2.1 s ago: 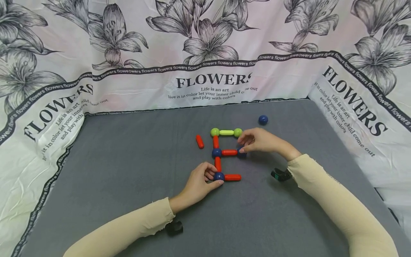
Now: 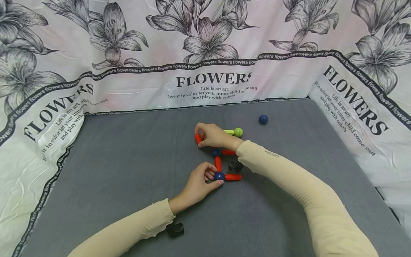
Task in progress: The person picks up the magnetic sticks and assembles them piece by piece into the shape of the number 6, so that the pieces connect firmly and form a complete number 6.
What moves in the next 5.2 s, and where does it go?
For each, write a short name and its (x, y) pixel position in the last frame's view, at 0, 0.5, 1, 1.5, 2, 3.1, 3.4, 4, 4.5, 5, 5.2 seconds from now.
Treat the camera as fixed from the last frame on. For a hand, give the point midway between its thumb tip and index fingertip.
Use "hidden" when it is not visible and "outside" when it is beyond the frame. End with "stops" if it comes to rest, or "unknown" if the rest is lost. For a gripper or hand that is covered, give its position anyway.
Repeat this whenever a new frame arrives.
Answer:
red magnetic stick: (198, 140) (200, 138) (211, 135) (227, 139) (237, 148) (247, 162) (247, 164) (245, 166) stops
left hand: (223, 176) (223, 176) (223, 176) (223, 176) (223, 174) (239, 149) stops
right hand: (200, 140) (202, 136) (212, 133) (228, 138) (238, 146) (249, 160) (249, 162) (247, 164) stops

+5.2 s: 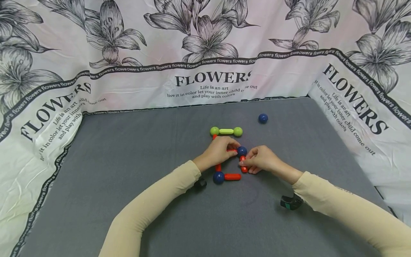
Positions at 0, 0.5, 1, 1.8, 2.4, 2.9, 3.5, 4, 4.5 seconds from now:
blue magnetic ball: (263, 119) (263, 119) (263, 119) (262, 120) (251, 143) (249, 167) (246, 174) stops
left hand: (242, 150) (242, 148) (239, 173) (235, 177) (235, 176) (235, 176) (235, 176) (235, 176) (239, 166)
right hand: (245, 163) (252, 153) (265, 118) (263, 119) (253, 142) (250, 166) (248, 173) (251, 176) (251, 176)

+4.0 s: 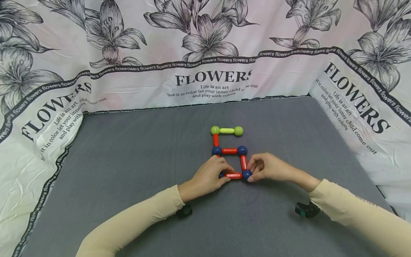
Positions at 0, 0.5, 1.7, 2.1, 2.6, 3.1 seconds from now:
left hand: (236, 176) (240, 166) (245, 154) stops

